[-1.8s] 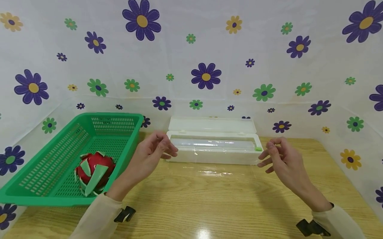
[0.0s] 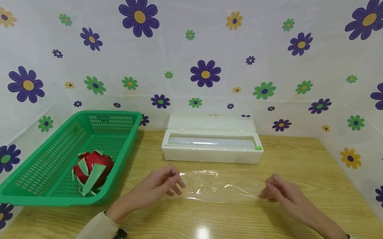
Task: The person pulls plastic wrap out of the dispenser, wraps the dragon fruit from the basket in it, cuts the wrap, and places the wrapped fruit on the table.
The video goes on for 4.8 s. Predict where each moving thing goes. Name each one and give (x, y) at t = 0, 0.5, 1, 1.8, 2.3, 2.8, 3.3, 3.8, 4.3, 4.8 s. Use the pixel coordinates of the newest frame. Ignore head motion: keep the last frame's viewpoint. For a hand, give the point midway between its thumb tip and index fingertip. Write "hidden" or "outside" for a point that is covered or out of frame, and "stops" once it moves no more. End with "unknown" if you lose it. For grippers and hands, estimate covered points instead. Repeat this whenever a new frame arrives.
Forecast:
clear plastic wrap sheet: (217, 181) (217, 185) (216, 187) (216, 190) (215, 191) stops
left hand: (175, 176) (173, 186) (168, 192) (166, 203) (166, 215) (167, 216) (163, 217) (165, 214) (163, 212) (161, 209)
right hand: (256, 183) (255, 194) (252, 204) (253, 214) (248, 219) (248, 222) (249, 222) (247, 215) stops

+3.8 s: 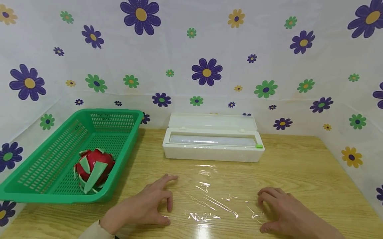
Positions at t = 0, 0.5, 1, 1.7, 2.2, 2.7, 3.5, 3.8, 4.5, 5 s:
red dragon fruit: (95, 168) (95, 168) (95, 168) (95, 168) (95, 168) (95, 168) (95, 168) (95, 168) (93, 162) (93, 159)
left hand: (166, 212) (164, 210) (162, 207) (162, 190) (164, 179) (157, 171) (120, 155) (102, 161) (99, 161) (102, 149)
right hand: (248, 213) (248, 211) (250, 211) (252, 197) (237, 194) stops

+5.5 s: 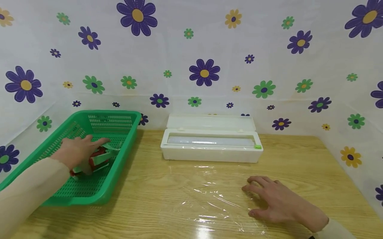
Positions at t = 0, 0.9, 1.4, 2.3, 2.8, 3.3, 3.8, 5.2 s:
red dragon fruit: (92, 159) (98, 151) (87, 144) (82, 135) (79, 134) (77, 134) (77, 134) (80, 138)
left hand: (99, 154) (102, 145) (97, 140) (93, 136) (90, 134) (86, 133) (86, 131) (92, 131)

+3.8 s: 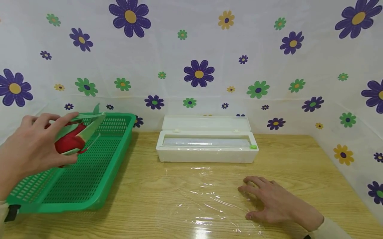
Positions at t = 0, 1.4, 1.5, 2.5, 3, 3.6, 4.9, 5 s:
red dragon fruit: (69, 137) (71, 142) (73, 142) (88, 146) (95, 148) (104, 151) (132, 160) (134, 161)
left hand: (78, 134) (84, 135) (84, 135) (98, 141) (107, 142) (114, 146) (137, 156) (140, 158)

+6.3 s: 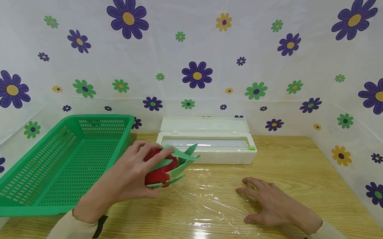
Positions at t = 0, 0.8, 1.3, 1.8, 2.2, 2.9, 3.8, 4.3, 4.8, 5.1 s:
red dragon fruit: (159, 167) (179, 172) (189, 173) (200, 174) (205, 175) (206, 178) (207, 184) (206, 184) (202, 183) (202, 183)
left hand: (164, 166) (181, 171) (192, 172) (202, 173) (206, 173) (207, 176) (210, 188) (207, 186) (171, 200) (158, 222)

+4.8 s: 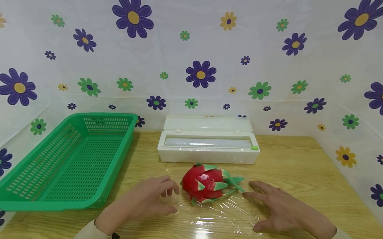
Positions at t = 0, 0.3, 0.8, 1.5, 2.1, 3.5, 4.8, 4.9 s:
clear plastic wrap sheet: (210, 195) (210, 195) (210, 195) (211, 193) (211, 192) (213, 189) stops
left hand: (174, 198) (160, 220) (161, 219) (168, 194) (173, 191) (182, 185) (191, 164) (191, 163)
right hand: (237, 204) (237, 204) (239, 205) (243, 230) (246, 224) (249, 199) (246, 207) (245, 203)

